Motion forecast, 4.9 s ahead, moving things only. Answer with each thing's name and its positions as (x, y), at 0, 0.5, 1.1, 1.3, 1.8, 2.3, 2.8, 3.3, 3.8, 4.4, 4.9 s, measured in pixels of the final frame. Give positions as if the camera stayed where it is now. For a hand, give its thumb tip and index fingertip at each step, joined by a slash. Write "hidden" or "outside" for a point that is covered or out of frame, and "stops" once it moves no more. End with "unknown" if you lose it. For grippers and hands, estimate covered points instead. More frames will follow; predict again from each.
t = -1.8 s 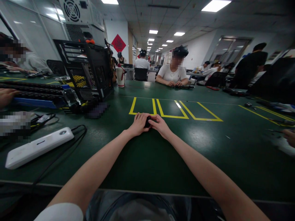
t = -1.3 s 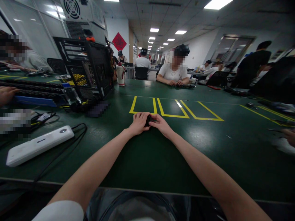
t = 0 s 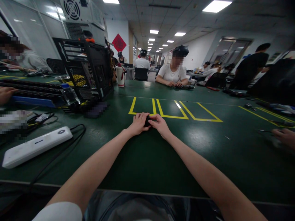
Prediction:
black computer mouse: (147, 121) (148, 121) (147, 121) (147, 120) (147, 120) (146, 121) (146, 120) (154, 122) (166, 123) (95, 153) (78, 158)
left hand: (149, 127)/(150, 115) (149, 127)/(150, 116) (150, 127)/(150, 115) (149, 126)/(149, 115) (149, 126)/(149, 115) (149, 126)/(148, 118) (150, 126)/(148, 116) (159, 126)/(158, 117) (170, 126)/(167, 121) (102, 153)/(103, 146) unknown
right hand: (150, 121)/(151, 118) (150, 121)/(150, 118) (150, 121)/(150, 118) (149, 122)/(149, 117) (150, 122)/(150, 117) (150, 123)/(149, 118) (149, 122)/(147, 117) (157, 118)/(153, 119) (174, 121)/(173, 121) (171, 124)/(170, 125) (171, 125)/(170, 125)

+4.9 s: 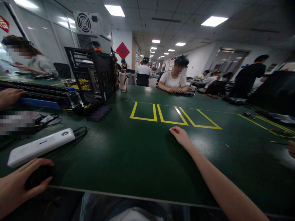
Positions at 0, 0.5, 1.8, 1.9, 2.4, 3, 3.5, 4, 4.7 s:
black computer mouse: (80, 160) (63, 164) (149, 127) (147, 128) stops
right hand: (171, 130)/(170, 131) (170, 131)/(169, 131) (152, 127)/(150, 123) (151, 128)/(149, 124) (150, 129)/(149, 125) stops

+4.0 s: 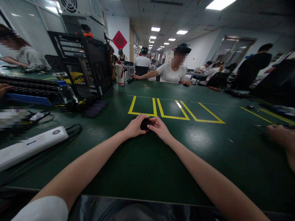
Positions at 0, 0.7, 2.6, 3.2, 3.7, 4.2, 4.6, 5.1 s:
right hand: (149, 126)/(150, 121) (148, 126)/(150, 120) (215, 187)/(207, 169) (149, 123)/(147, 120) stops

